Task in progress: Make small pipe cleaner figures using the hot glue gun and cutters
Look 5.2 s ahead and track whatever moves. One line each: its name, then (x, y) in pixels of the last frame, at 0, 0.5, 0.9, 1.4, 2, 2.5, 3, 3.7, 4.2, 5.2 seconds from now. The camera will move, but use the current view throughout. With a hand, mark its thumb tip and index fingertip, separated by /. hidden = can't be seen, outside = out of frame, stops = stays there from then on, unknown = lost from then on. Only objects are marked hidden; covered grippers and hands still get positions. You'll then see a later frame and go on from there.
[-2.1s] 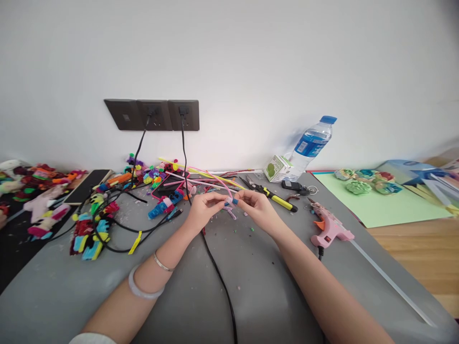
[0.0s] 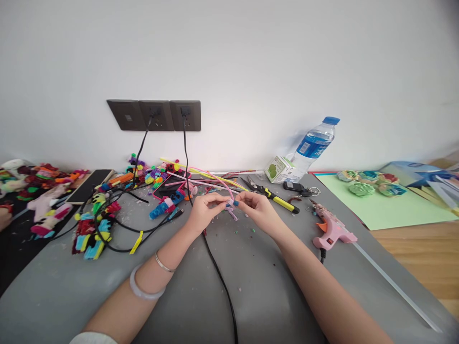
right hand: (233, 202)/(235, 206) (233, 200)/(235, 205) (235, 199)/(237, 202) (233, 200)/(235, 206) (238, 196)/(241, 199) (233, 200)/(242, 203) (233, 201)/(241, 205) (236, 198)/(244, 205) stops

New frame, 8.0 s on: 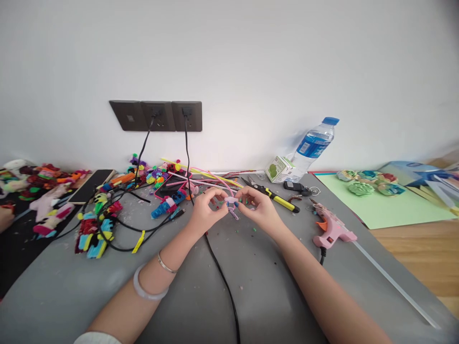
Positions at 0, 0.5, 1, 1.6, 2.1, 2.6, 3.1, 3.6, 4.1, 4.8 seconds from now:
pink hot glue gun: (334, 228) (334, 228) (334, 228) (334, 228) (334, 228) (331, 224) (339, 225) (351, 228) (276, 217) (271, 219)
left hand: (224, 204)/(227, 200) (230, 205)/(231, 193) (230, 203)/(226, 197) stops
right hand: (237, 203)/(236, 201) (238, 199)/(236, 200) (236, 200)/(234, 201) (235, 202)/(234, 203) (249, 188)/(246, 193) (329, 233)/(320, 231) (327, 237)/(324, 236) (331, 244)/(342, 241) (284, 226)/(265, 240) (279, 230)/(258, 235)

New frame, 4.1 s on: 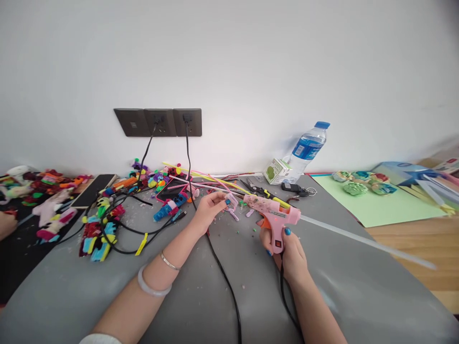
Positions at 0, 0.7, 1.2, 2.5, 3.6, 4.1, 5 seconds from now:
pink pipe cleaner with folded end: (230, 199) (230, 201) (230, 198) (225, 193) (224, 191) (223, 191) (227, 193)
pink hot glue gun: (275, 216) (270, 218) (270, 217) (272, 216) (341, 232) (337, 231) (337, 231)
short lilac pipe cleaner piece: (235, 217) (235, 217) (235, 217) (235, 217) (235, 217) (235, 217) (233, 192)
left hand: (231, 200)/(229, 199) (232, 202)/(230, 200) (231, 199)/(228, 199) (225, 194)/(221, 193) (224, 195)/(222, 193) (223, 194)/(221, 193) (228, 196)/(225, 197)
right hand: (283, 225)/(265, 239) (278, 229)/(258, 235) (276, 229)/(257, 234) (280, 227)/(261, 236) (334, 242)/(350, 248) (244, 215)/(245, 218) (236, 192)/(237, 196)

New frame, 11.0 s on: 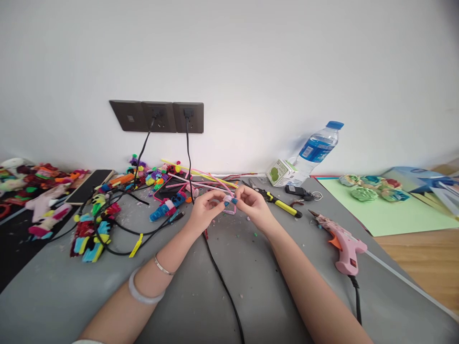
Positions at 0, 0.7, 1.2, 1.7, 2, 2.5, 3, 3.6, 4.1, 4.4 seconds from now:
right hand: (231, 198)/(239, 202) (241, 190)/(244, 195) (236, 194)/(240, 197) (237, 196)/(241, 198) (236, 197)/(241, 198) (235, 197)/(239, 200) (235, 197)/(238, 201) (236, 194)/(235, 196) (236, 195)/(234, 197) (233, 196)/(235, 200)

